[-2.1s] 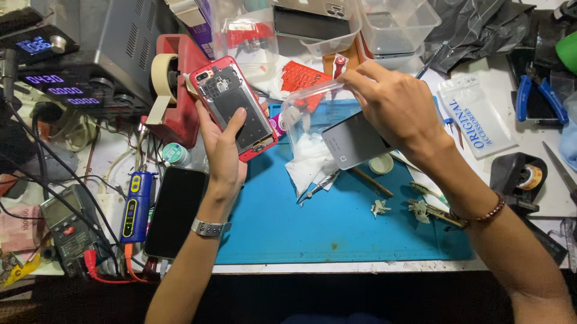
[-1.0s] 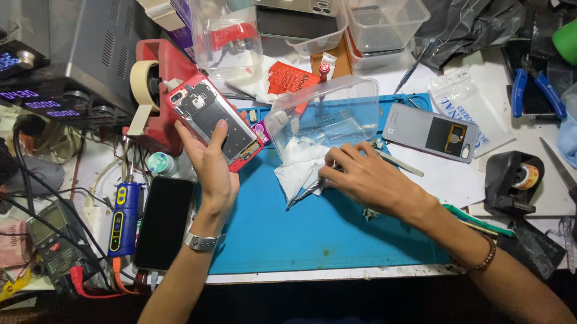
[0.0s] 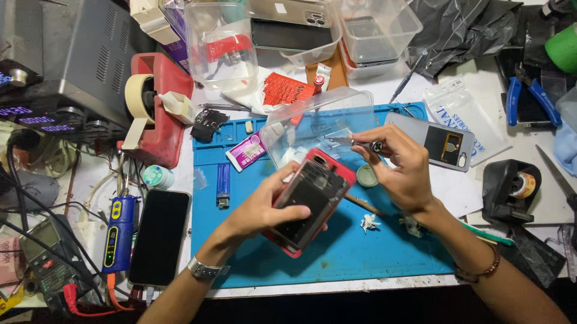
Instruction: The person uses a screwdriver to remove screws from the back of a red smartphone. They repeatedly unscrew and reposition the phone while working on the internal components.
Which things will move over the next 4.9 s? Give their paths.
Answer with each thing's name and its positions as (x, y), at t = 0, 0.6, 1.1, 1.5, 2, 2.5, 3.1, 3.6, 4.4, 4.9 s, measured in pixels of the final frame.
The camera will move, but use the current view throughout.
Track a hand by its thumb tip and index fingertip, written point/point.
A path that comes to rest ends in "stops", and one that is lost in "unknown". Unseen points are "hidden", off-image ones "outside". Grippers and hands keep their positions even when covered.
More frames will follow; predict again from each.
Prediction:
red smartphone with open back: (308, 203) (310, 204) (307, 192) (304, 186) (299, 184) (306, 186) (316, 225) (314, 222) (304, 185) (302, 185)
gray precision screwdriver: (361, 144) (386, 131) (357, 158) (336, 183) (365, 168) (375, 158) (375, 148) (355, 143) (364, 154) (360, 159)
left hand: (317, 225)/(322, 179) (319, 201)/(319, 186) (319, 194)/(319, 190) (315, 187)/(316, 187) (304, 177)/(321, 163) (304, 193)/(291, 136) (317, 234)/(338, 176) (326, 224)/(340, 210) (316, 190)/(312, 182) (312, 187)/(310, 186)
right hand: (356, 148)/(356, 139) (400, 124)/(393, 120) (363, 150)/(359, 146) (328, 193)/(327, 180) (360, 175)/(363, 169) (376, 166)/(374, 160) (371, 156)/(365, 140) (350, 145)/(347, 140) (375, 156)/(375, 146) (369, 161)/(369, 152)

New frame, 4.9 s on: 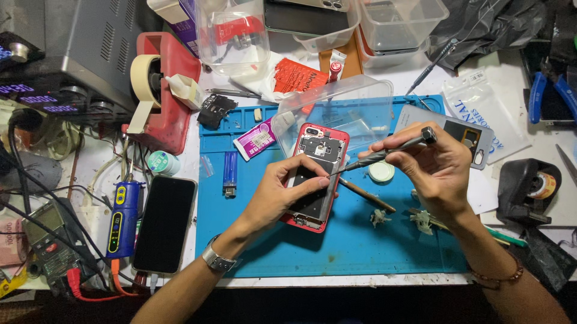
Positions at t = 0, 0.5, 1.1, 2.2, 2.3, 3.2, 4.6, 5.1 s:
red smartphone with open back: (316, 178) (318, 178) (333, 184) (317, 166) (317, 167) (323, 174) (317, 225) (311, 207)
gray precision screwdriver: (384, 154) (383, 152) (415, 160) (359, 205) (362, 209) (362, 224) (398, 135) (389, 157)
left hand: (327, 181)/(324, 180) (332, 185)/(328, 155) (330, 189)/(335, 152) (327, 191)/(312, 145) (327, 191)/(313, 143) (332, 199)/(319, 147) (340, 196)/(341, 195) (330, 180)/(330, 173)
right hand: (388, 156)/(389, 146) (382, 161)/(389, 140) (421, 159)/(477, 148) (360, 217)/(381, 208) (354, 237)/(372, 216) (367, 239)/(371, 237) (404, 140)/(414, 129) (397, 161)/(407, 150)

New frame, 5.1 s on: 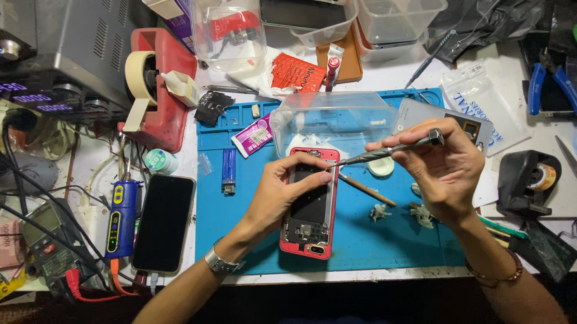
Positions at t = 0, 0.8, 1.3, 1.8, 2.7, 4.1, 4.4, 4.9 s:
red smartphone with open back: (310, 203) (312, 204) (314, 211) (314, 213) (315, 210) (313, 212) (314, 213) (319, 213)
gray precision screwdriver: (388, 151) (384, 153) (374, 175) (368, 179) (366, 171) (397, 167) (394, 167) (398, 169)
left hand: (328, 176)/(328, 169) (332, 183)/(328, 179) (341, 193)/(337, 193) (340, 195)/(338, 196) (342, 192)/(341, 193) (328, 179)/(337, 177) (332, 181)/(340, 181) (336, 182)/(333, 136)
right hand: (395, 155)/(405, 143) (391, 151)/(401, 144) (380, 183)/(415, 182) (352, 201)/(396, 189) (368, 178)/(396, 173) (409, 166)/(466, 152) (404, 168)/(450, 151) (404, 169)/(392, 161)

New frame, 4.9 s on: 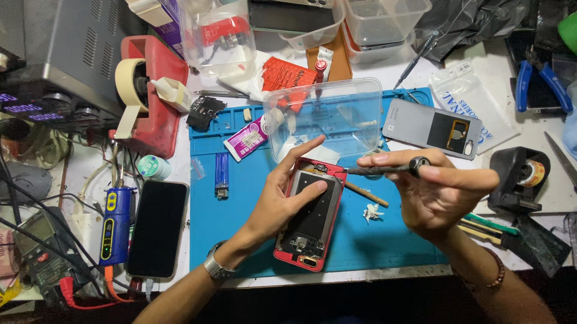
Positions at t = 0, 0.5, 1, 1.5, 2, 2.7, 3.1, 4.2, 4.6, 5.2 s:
gray precision screwdriver: (386, 169) (361, 187) (358, 184) (365, 150) (344, 144) (375, 153) (373, 157) (367, 165) (353, 173) (370, 164)
left hand: (327, 183)/(323, 138) (328, 187)/(319, 145) (330, 195)/(326, 157) (330, 196)/(323, 156) (325, 188)/(323, 154) (326, 176)/(329, 166) (321, 176)/(326, 173) (332, 186)/(334, 186) (334, 190)/(338, 187) (334, 188)/(339, 183)
right hand: (391, 168)/(380, 161) (348, 207)/(383, 199) (347, 192)/(368, 186) (365, 154)/(383, 122) (344, 149)/(349, 138) (381, 160)/(392, 147) (379, 161)/(391, 148) (369, 173)/(383, 157) (350, 181)/(353, 163) (370, 171)/(380, 152)

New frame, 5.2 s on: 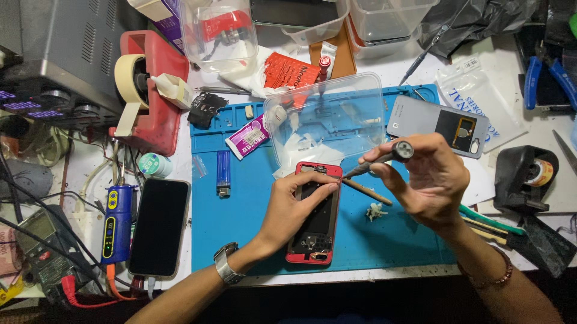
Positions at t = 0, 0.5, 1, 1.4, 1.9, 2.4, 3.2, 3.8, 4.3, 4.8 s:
gray precision screwdriver: (374, 162) (384, 166) (380, 168) (378, 163) (382, 154) (370, 166) (360, 167) (360, 171) (358, 168) (351, 162)
left hand: (336, 186)/(342, 182) (332, 184)/(332, 184) (327, 182)/(327, 179) (324, 178)/(323, 178) (327, 180)/(324, 177) (332, 184)/(330, 185) (335, 185)/(333, 185) (332, 185)/(331, 186) (333, 186)/(331, 180) (334, 188)/(333, 182)
right hand: (373, 169)/(385, 150) (385, 169)/(408, 156) (380, 172)/(403, 159) (381, 166)/(404, 156) (390, 150)/(411, 145) (375, 173)/(409, 166) (366, 172)/(380, 162) (353, 187)/(386, 168) (356, 171)/(369, 163) (352, 172)/(363, 149)

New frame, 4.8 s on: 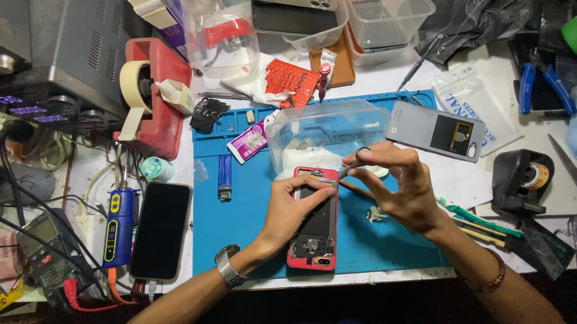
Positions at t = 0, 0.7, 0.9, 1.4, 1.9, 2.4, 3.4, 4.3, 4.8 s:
red smartphone with open back: (313, 219) (318, 221) (313, 219) (312, 218) (311, 218) (311, 219) (311, 217) (316, 220) (322, 230)
gray precision screwdriver: (352, 165) (369, 146) (394, 157) (383, 162) (382, 163) (386, 162) (383, 168) (393, 164) (356, 181)
left hand: (336, 191)/(334, 184) (341, 192)/(341, 188) (328, 180)/(331, 183) (327, 178)/(330, 182) (328, 180)/(331, 184) (325, 178)/(329, 184) (322, 176)/(325, 180) (338, 197)/(339, 196) (353, 218)/(352, 213)
right hand: (353, 174)/(364, 152) (366, 147)/(369, 137) (397, 155)/(413, 148) (383, 164)/(398, 154) (384, 165)/(396, 154) (387, 165)/(405, 152) (383, 176)/(404, 161) (393, 170)/(418, 154) (356, 187)/(368, 185)

